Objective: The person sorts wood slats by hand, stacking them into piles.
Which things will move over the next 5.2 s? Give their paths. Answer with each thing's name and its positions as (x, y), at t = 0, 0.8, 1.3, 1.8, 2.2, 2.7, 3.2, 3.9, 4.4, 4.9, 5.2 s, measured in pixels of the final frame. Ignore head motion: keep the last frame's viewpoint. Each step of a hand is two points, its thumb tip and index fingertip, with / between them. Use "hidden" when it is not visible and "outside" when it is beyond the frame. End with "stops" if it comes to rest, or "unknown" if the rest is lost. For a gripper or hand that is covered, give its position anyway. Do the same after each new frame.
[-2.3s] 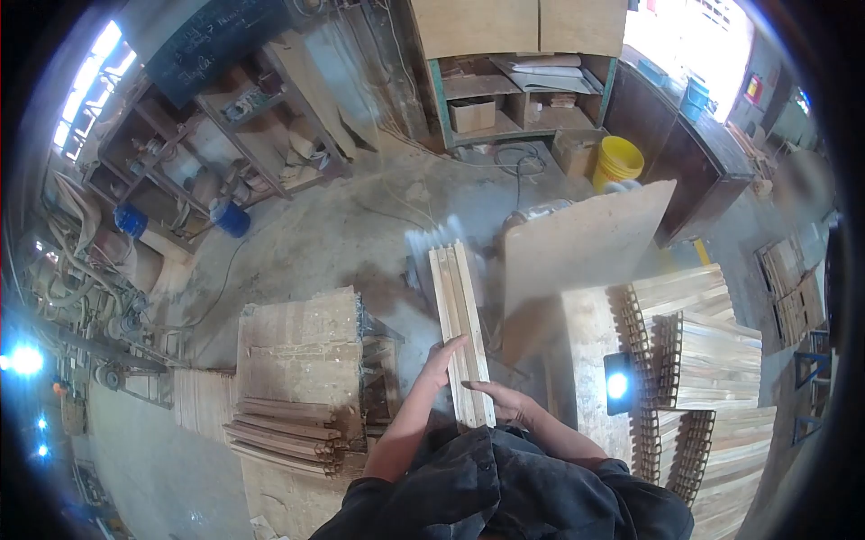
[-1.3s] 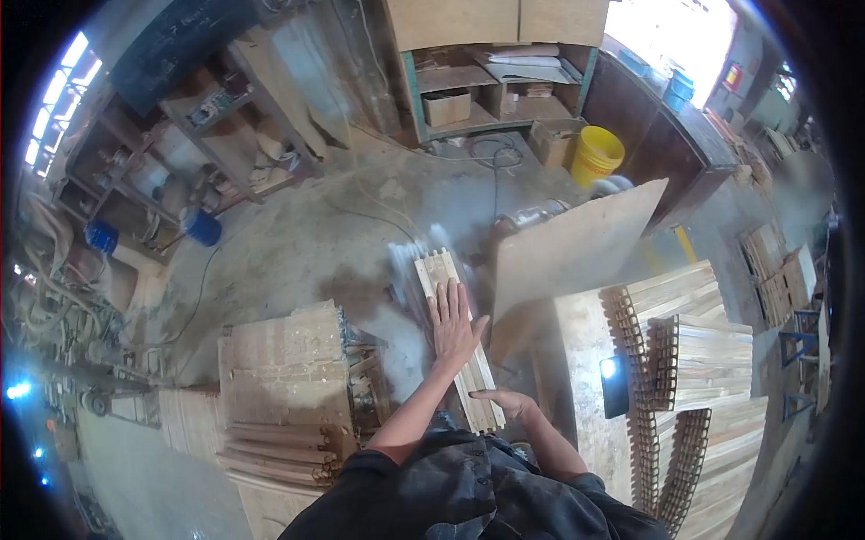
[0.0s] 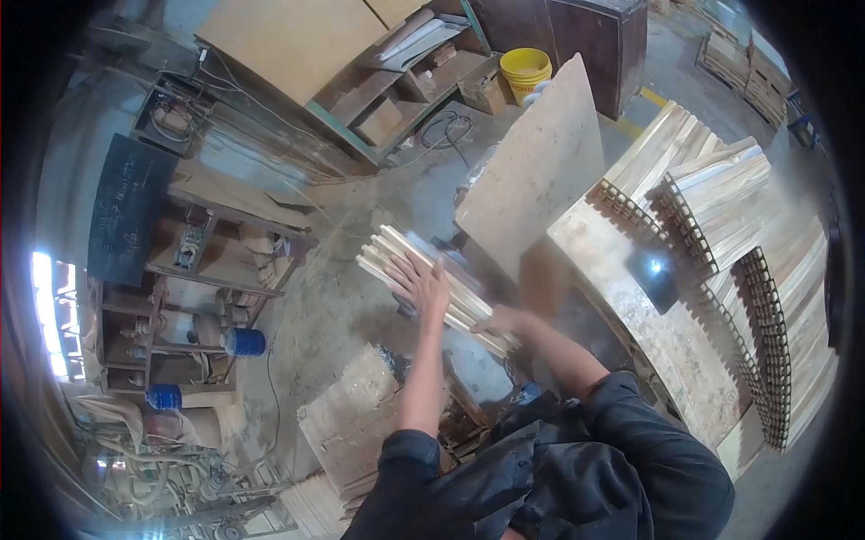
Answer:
bundle of wood slats: (438, 292) (460, 307) (430, 286) (430, 287) (473, 320) (461, 318) (423, 292) (475, 335) (422, 291) (467, 322) (475, 322)
left hand: (442, 262)/(403, 252) (473, 286)/(432, 275) (435, 256)/(397, 248) (435, 256)/(397, 248) (486, 300)/(447, 292) (472, 288)/(430, 281) (426, 252)/(391, 243) (494, 301)/(450, 287) (415, 248)/(379, 248) (439, 259)/(400, 255) (448, 253)/(410, 247)
right hand: (472, 330)/(489, 329) (493, 346)/(504, 346) (461, 316)/(482, 323) (465, 316)/(486, 324) (505, 354)/(516, 351) (490, 346)/(501, 338) (452, 303)/(453, 331) (514, 354)/(505, 386) (448, 310)/(460, 313) (502, 345)/(508, 356) (515, 347)/(513, 369)

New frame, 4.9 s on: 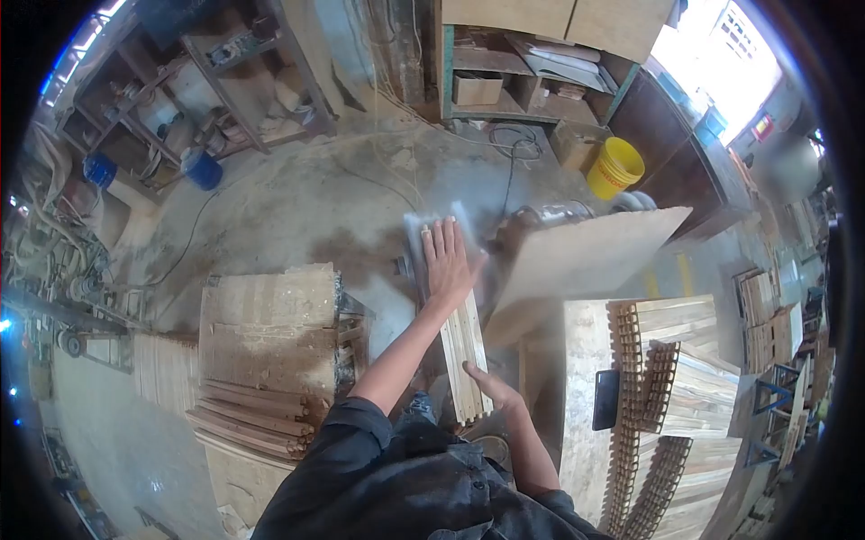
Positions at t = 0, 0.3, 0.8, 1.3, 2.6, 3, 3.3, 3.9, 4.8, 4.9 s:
bundle of wood slats: (457, 324) (470, 332) (454, 271) (463, 322) (456, 273) (464, 301) (462, 354) (449, 265) (458, 321) (458, 323)
left hand: (484, 255)/(454, 222) (497, 258)/(470, 223) (491, 256)/(460, 223) (500, 322)/(473, 288) (485, 227)/(455, 194) (500, 266)/(469, 228) (509, 333)/(478, 289) (469, 243)/(448, 208) (446, 298)/(429, 288) (446, 297)/(428, 282)
right hand: (467, 364)/(458, 374) (483, 376)/(463, 391) (465, 309)/(452, 322) (468, 369)/(469, 380) (470, 306)/(450, 330) (478, 337)/(453, 358) (477, 399)/(451, 418) (452, 310)/(450, 320) (467, 381)/(460, 375) (468, 381)/(455, 378)

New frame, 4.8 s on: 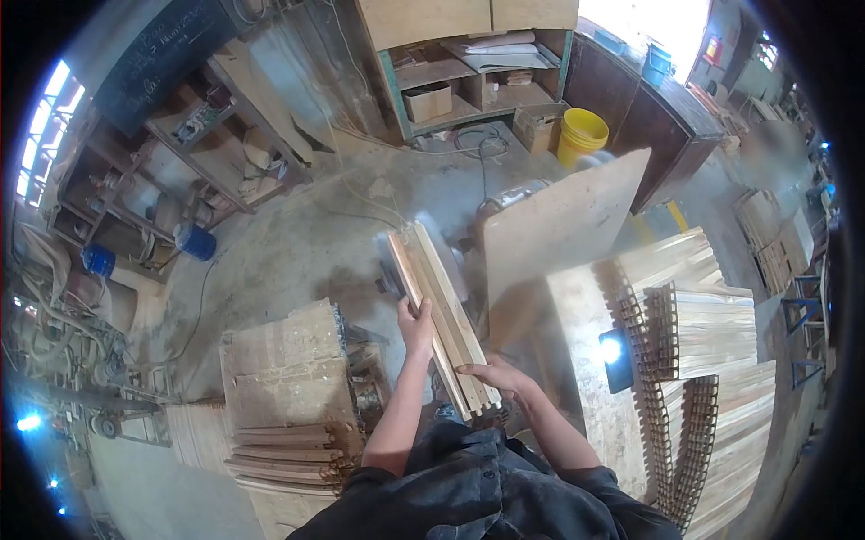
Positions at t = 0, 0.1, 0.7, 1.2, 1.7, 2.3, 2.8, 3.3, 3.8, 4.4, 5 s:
bundle of wood slats: (442, 319) (442, 320) (439, 319) (437, 299) (447, 332) (435, 294) (487, 367) (713, 478) (644, 394) (427, 307) (446, 331)
left hand: (426, 300)/(411, 296) (426, 299)/(409, 291) (433, 306)/(408, 286) (457, 275)/(428, 249) (459, 285)/(430, 252) (448, 255)/(421, 235) (459, 374)/(499, 345) (658, 477)/(694, 437) (627, 439)/(639, 402) (462, 329)/(417, 305) unknown
right hand: (460, 370)/(458, 368) (461, 370)/(452, 371) (453, 373)/(439, 376) (454, 351)/(453, 344) (468, 373)/(455, 376) (451, 330)/(435, 338) (514, 406)/(496, 418) (748, 514)/(770, 452) (611, 452)/(658, 421) (456, 376)/(450, 369) (471, 393)/(459, 392)

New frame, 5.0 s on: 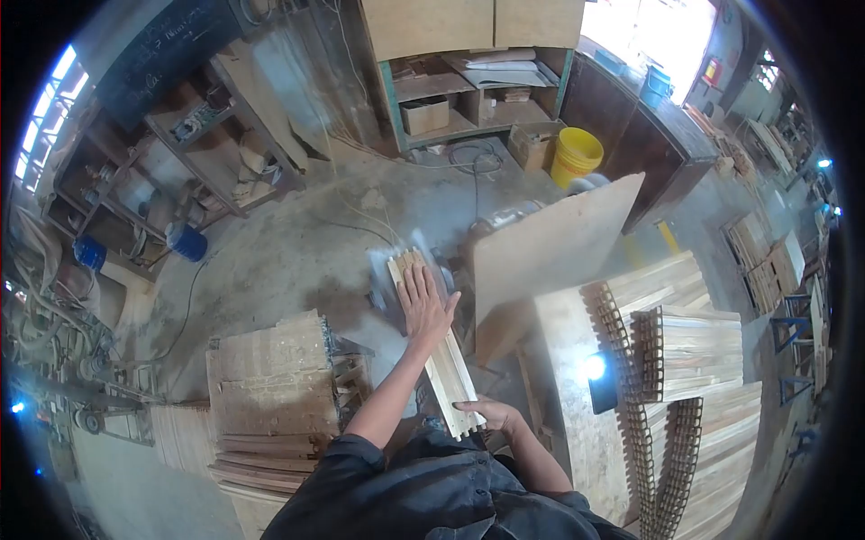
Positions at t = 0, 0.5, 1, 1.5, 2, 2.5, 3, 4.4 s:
bundle of wood slats: (435, 344) (437, 351) (422, 321) (425, 341) (414, 293) (422, 312) (427, 319) (422, 310)
right hand: (456, 406)/(445, 405) (456, 416)/(445, 415) (439, 381)/(439, 383) (447, 402)/(454, 404) (435, 353)/(442, 361) (441, 372)/(448, 379) (446, 378)/(451, 386) (451, 352)/(434, 368)

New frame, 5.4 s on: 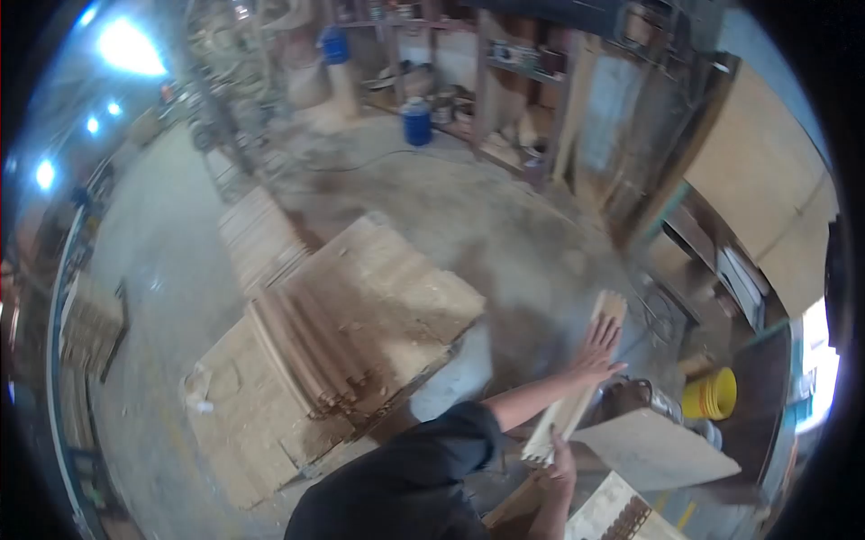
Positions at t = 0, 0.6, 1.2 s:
bundle of wood slats: (578, 382) (540, 457) outside
left hand: (624, 365)/(617, 326) (574, 439)/(580, 396) outside/(589, 515)
right hand: (552, 428)/(541, 429) (507, 496)/(499, 490) outside

